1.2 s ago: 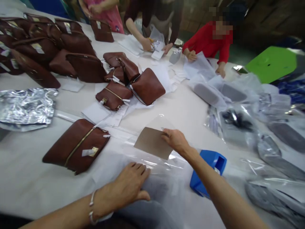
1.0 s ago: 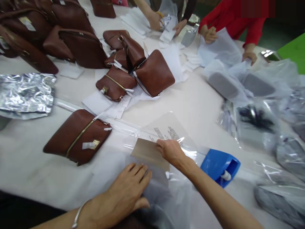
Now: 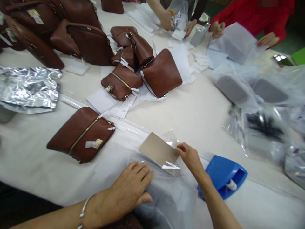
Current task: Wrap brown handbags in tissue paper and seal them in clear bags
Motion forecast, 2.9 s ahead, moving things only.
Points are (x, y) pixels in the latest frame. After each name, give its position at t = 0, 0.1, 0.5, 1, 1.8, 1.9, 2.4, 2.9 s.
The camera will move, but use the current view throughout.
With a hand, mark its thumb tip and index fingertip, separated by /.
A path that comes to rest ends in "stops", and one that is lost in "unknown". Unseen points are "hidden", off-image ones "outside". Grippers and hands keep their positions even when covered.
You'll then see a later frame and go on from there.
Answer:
brown-backed cardboard sheet: (159, 151) (159, 147) (163, 152) (155, 136) (164, 176) (163, 177) (153, 149) (147, 172)
clear printed plastic bag: (168, 153) (168, 152) (171, 145) (165, 153) (191, 134) (193, 129) (201, 138) (201, 138)
tissue-wrapped handbag: (157, 200) (157, 200) (157, 200) (157, 200) (157, 200) (157, 200) (157, 200) (133, 200)
left hand: (152, 199)/(155, 175) (152, 197)/(154, 176) (158, 147)/(158, 142) (150, 126)/(151, 127) (148, 167)/(150, 173) (148, 172)/(151, 172) (152, 141)/(153, 145) (149, 170)/(146, 174)
right hand: (177, 149)/(176, 149) (174, 152)/(173, 154) (165, 157)/(168, 151) (174, 150)/(176, 146) (205, 112)/(206, 113) (206, 109)/(210, 102) (168, 166)/(163, 169) (159, 210)/(158, 196)

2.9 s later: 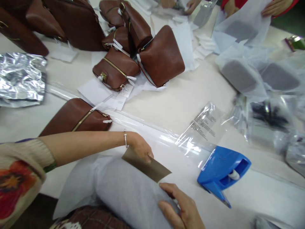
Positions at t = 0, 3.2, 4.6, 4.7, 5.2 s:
brown-backed cardboard sheet: (147, 165) hidden hidden hidden (153, 149)
white cardboard sheet: hidden (44, 134) (140, 182) (140, 180) (135, 179)
left hand: (149, 163)/(146, 167) outside/(4, 102) (117, 167)/(116, 170) stops

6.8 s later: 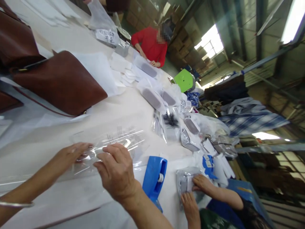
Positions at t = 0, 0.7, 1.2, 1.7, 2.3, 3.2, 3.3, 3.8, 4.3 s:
clear printed plastic bag: (117, 143) (111, 145) (121, 141) (108, 136) (110, 145) (108, 145) (105, 144) (95, 146) (98, 143)
left hand: (85, 148)/(93, 148) (79, 156)/(83, 161) unknown
right hand: (94, 164)/(93, 155) (78, 173)/(76, 162) (82, 175)/(79, 158) (108, 165)/(100, 157) (87, 176)/(93, 179) (75, 180)/(82, 185) (94, 178)/(95, 181) (113, 178)/(119, 174) (113, 175)/(118, 170)

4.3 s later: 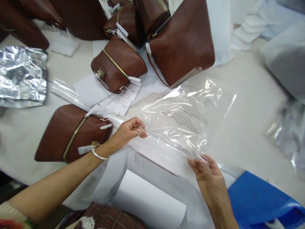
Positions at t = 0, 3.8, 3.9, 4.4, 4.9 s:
clear printed plastic bag: (183, 118) hidden hidden hidden outside

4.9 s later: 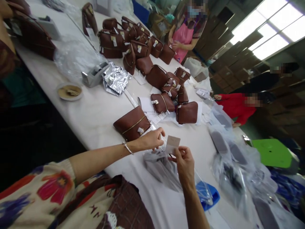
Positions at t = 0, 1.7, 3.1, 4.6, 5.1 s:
tissue-wrapped handbag: (163, 170) (169, 169) (172, 175) (166, 169) (167, 172)
left hand: (162, 144)/(164, 138) (169, 138)/(170, 134) (154, 161)/(156, 160) (164, 149)/(161, 151) (172, 161)/(166, 157)

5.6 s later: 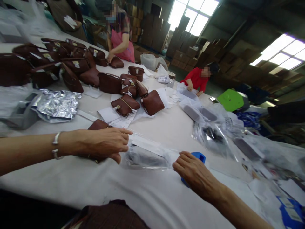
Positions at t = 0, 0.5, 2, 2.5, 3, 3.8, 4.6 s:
clear printed plastic bag: (147, 156) (147, 156) (151, 136) (154, 136) (154, 134) (151, 138) (149, 148)
tissue-wrapped handbag: (147, 158) (147, 158) (151, 139) (153, 139) (153, 138) (150, 140) (148, 152)
left hand: (124, 157)/(119, 153) (118, 154)/(121, 125) (140, 122)/(139, 121) (146, 120)/(142, 123) (140, 114)/(139, 118) (136, 124)/(140, 120) (131, 150)/(131, 156)
right hand: (176, 168)/(178, 174) (179, 173)/(187, 151) (176, 134)/(171, 136) (175, 135)/(171, 136) (178, 134)/(172, 134) (170, 141)/(168, 138) (161, 165)/(158, 165)

